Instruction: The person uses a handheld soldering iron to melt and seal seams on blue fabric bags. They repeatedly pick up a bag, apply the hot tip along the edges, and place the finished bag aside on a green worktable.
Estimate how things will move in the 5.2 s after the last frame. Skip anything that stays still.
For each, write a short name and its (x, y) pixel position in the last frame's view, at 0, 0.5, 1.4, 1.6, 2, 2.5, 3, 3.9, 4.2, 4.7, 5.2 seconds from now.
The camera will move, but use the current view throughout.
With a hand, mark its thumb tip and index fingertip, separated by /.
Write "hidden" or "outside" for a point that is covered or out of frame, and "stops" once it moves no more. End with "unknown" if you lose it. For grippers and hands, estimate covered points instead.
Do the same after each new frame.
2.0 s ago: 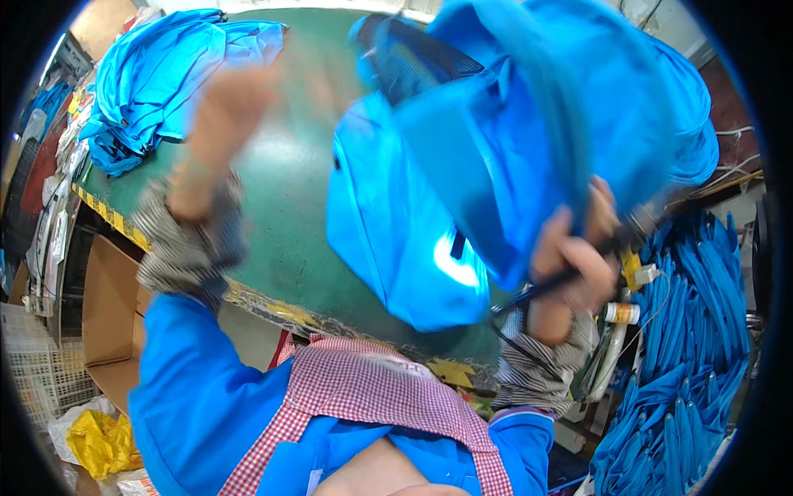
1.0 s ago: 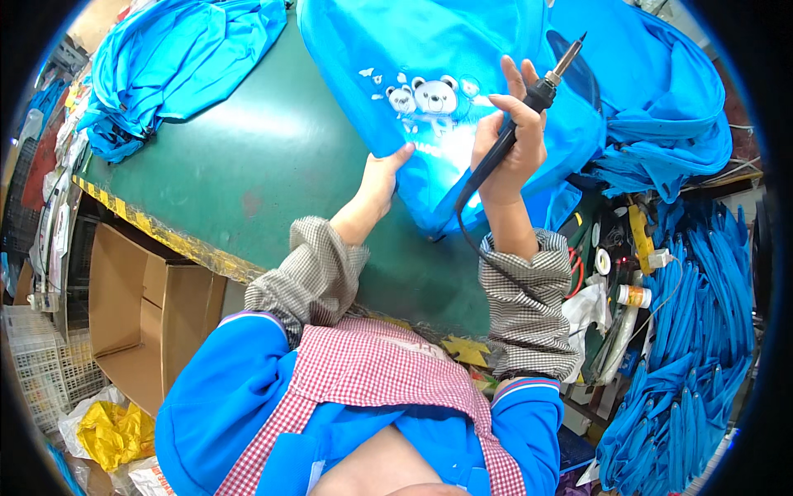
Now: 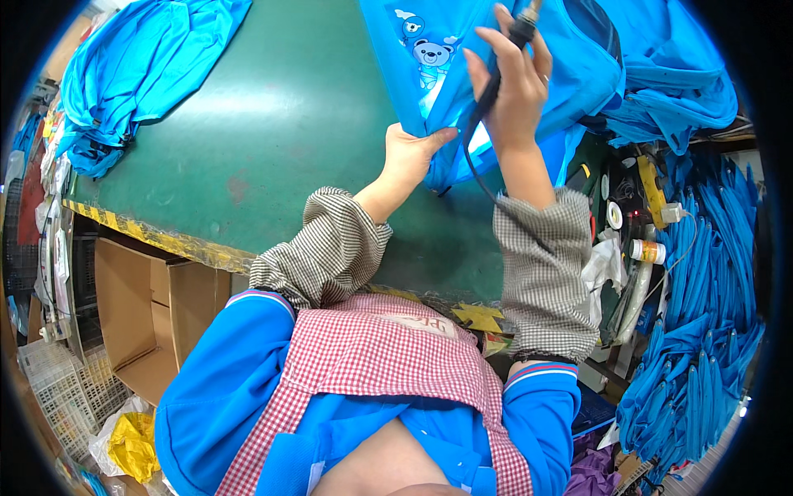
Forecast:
black soldering iron: (514, 43) (480, 213) (557, 145) (508, 208) (470, 204) (588, 262) (623, 311) (581, 210) (553, 166) (479, 160) (474, 156)
blue fabric bag with bear print: (483, 68) (509, 82) (491, 65) (541, 67) (540, 66) (548, 70) (627, 40) (612, 11) stops
left hand: (454, 130)/(448, 119) (464, 134)/(461, 129) (419, 110)/(414, 83) (463, 105)/(461, 87) (471, 105)/(464, 93) (524, 154)/(516, 115) unknown
right hand: (475, 54)/(489, 31) (474, 211)/(471, 206) (515, 122)/(547, 114) (501, 231)/(510, 198) (468, 209)/(464, 198) (587, 311)/(591, 270) (617, 344)/(618, 320) (566, 191)/(557, 164) (523, 163)/(522, 138) (456, 167)/(457, 161) (455, 168)/(457, 157)

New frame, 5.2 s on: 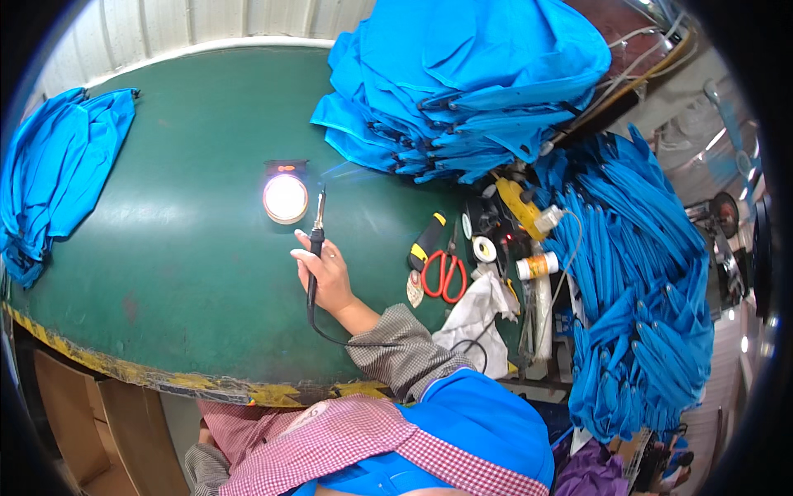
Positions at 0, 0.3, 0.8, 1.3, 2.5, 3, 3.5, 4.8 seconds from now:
black soldering iron: (316, 244) (332, 241) (358, 262) (351, 256) (239, 170) (247, 171) (238, 168) (174, 164)
blue fabric bag with bear print: hidden hidden hidden hidden (51, 181) (68, 169) (69, 196) (102, 163)
stack of blue fabric bags: (62, 167) (62, 167) (62, 167) (62, 167) (62, 167) (60, 190) (59, 216) (46, 237)
round work lamp: (285, 196) (285, 196) (285, 196) (285, 196) (220, 196) (225, 196) (219, 195) (169, 208)
left hand: (238, 411)/(236, 406) (242, 390)/(242, 387) (192, 381)/(192, 382) (147, 404)/(144, 404) (67, 226)/(54, 208) (51, 224)/(49, 212) (72, 272)/(63, 249) (153, 218)/(151, 203)
right hand: (303, 259)/(299, 249) (313, 260)/(310, 243) (329, 277)/(338, 259) (322, 268)/(333, 252) (218, 179)/(229, 166) (231, 177)/(238, 168) (220, 176)/(230, 165) (147, 177)/(166, 164)

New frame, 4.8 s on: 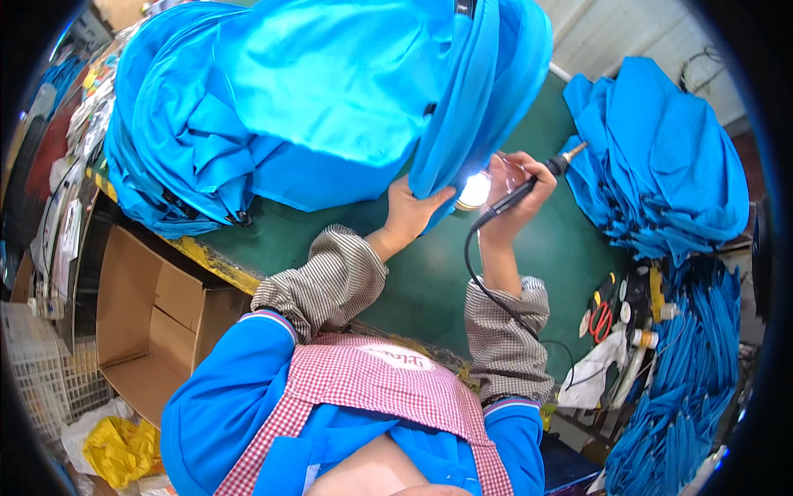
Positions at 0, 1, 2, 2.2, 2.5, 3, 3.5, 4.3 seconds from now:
black soldering iron: (539, 177) (560, 234) (495, 245) (506, 252) (509, 248) (510, 240) (545, 274) (548, 280)
blue fabric bag with bear print: (396, 93) (443, 154) (462, 176) (466, 178) (473, 182) (477, 167) (481, 159) (474, 162)
left hand: (452, 189)/(444, 168) (476, 212)/(469, 192) (482, 193)/(478, 168) (485, 197)/(482, 169) (480, 203)/(483, 180) (489, 212)/(486, 180) (495, 212)/(492, 182) (490, 215)/(492, 183)
right hand: (492, 160)/(522, 166) (530, 209)/(549, 207) (467, 222)/(513, 214) (483, 222)/(512, 224) (487, 221)/(517, 222) (483, 222)/(517, 221) (514, 261)/(543, 254) (521, 288)/(524, 273)

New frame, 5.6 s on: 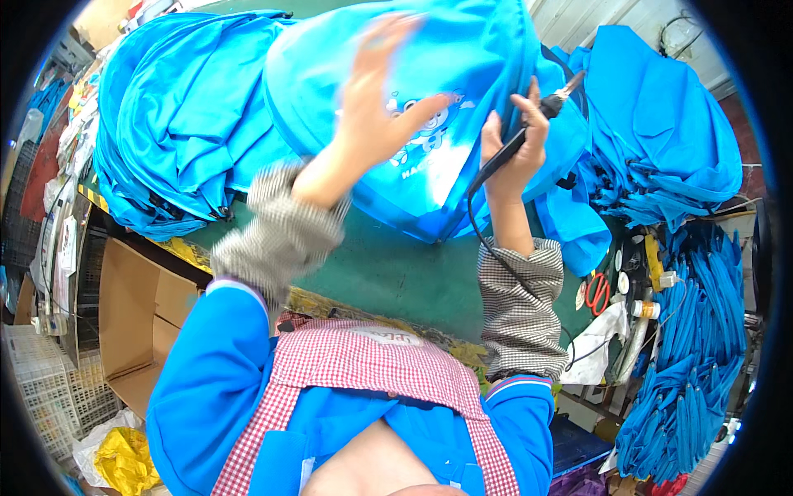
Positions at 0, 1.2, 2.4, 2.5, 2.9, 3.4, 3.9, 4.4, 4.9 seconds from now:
black soldering iron: (539, 117) (452, 243) (443, 239) (440, 239) (491, 265) (596, 311) (551, 265) (514, 233) (494, 231)
blue fabric bag with bear print: (428, 118) (461, 136) (475, 134) (474, 137) (491, 142) (556, 123) (496, 84) stops
blue fabric bag with bear print: hidden (287, 143) (287, 143) (287, 143) (287, 143) (287, 143) (287, 143) (287, 143) (209, 119)
round work lamp: hidden hidden hidden hidden hidden (442, 132) (430, 153) (395, 137) (395, 137)
left hand: (446, 101)/(415, 27) (439, 179)/(435, 171) (439, 148)/(430, 137) (440, 151)/(432, 140) (459, 158)/(449, 139) (519, 125)/(532, 105) (431, 169)/(447, 146) (180, 173)/(165, 164) (127, 149)/(154, 129)
right hand: (495, 115)/(515, 100) (450, 249)/(446, 243) (444, 248)/(438, 238) (439, 246)/(434, 236) (500, 292)/(491, 270) (600, 347)/(594, 316) (567, 286)/(552, 269) (531, 247)/(519, 234) (512, 240)/(498, 227)

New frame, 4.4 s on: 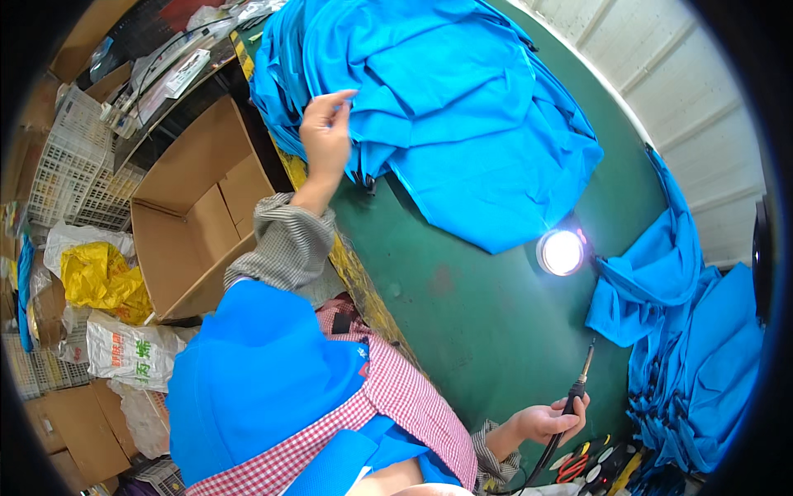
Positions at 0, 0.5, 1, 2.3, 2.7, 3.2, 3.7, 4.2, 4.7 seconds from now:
black soldering iron: (574, 397) (567, 389) (618, 308) (531, 354) (545, 377) (563, 332) (560, 337) (578, 332) (580, 351)
blue fabric bag with bear print: (458, 118) (461, 108) (582, 190) (554, 223) (551, 223) (565, 241) (573, 244) (578, 246) (584, 257)
left hand: (360, 110)/(353, 90) (330, 45)/(373, 52) (550, 287)/(552, 252) (556, 291)/(558, 271) (557, 285)/(559, 263) (566, 262)/(568, 232) (567, 262)/(573, 245) (563, 298)/(573, 267) (567, 298)/(574, 275)
right hand: (576, 417)/(575, 399) (573, 407)/(571, 388) (598, 270)/(615, 291) (526, 358)/(523, 350) (531, 377)/(538, 368) (556, 295)/(585, 308) (553, 301)/(585, 310) (556, 301)/(591, 317) (560, 315)/(578, 336)

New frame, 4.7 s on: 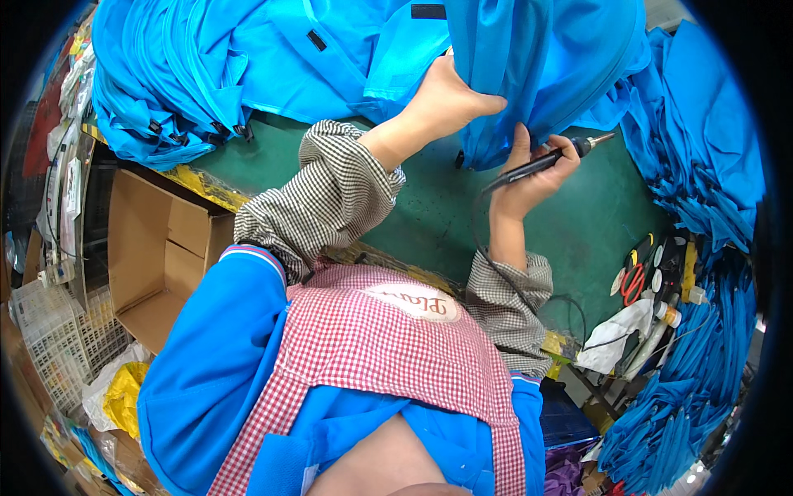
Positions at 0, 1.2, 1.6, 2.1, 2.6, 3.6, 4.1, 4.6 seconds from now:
black soldering iron: (560, 154) (579, 182) (725, 246) (716, 156) outside (585, 73) (486, 184) (566, 91)
blue fabric bag with bear print: (514, 68) (502, 49) outside outside (493, 34) (486, 49) (500, 51) (499, 46)
left hand: (503, 103)/(495, 77) (483, 106)/(483, 79) unknown
right hand: (513, 127)/(547, 139) (513, 170)/(527, 155) (675, 140)/(680, 162) (653, 74)/(678, 87) outside (510, 58)/(551, 34) (482, 188)/(479, 183) (497, 78)/(531, 64)

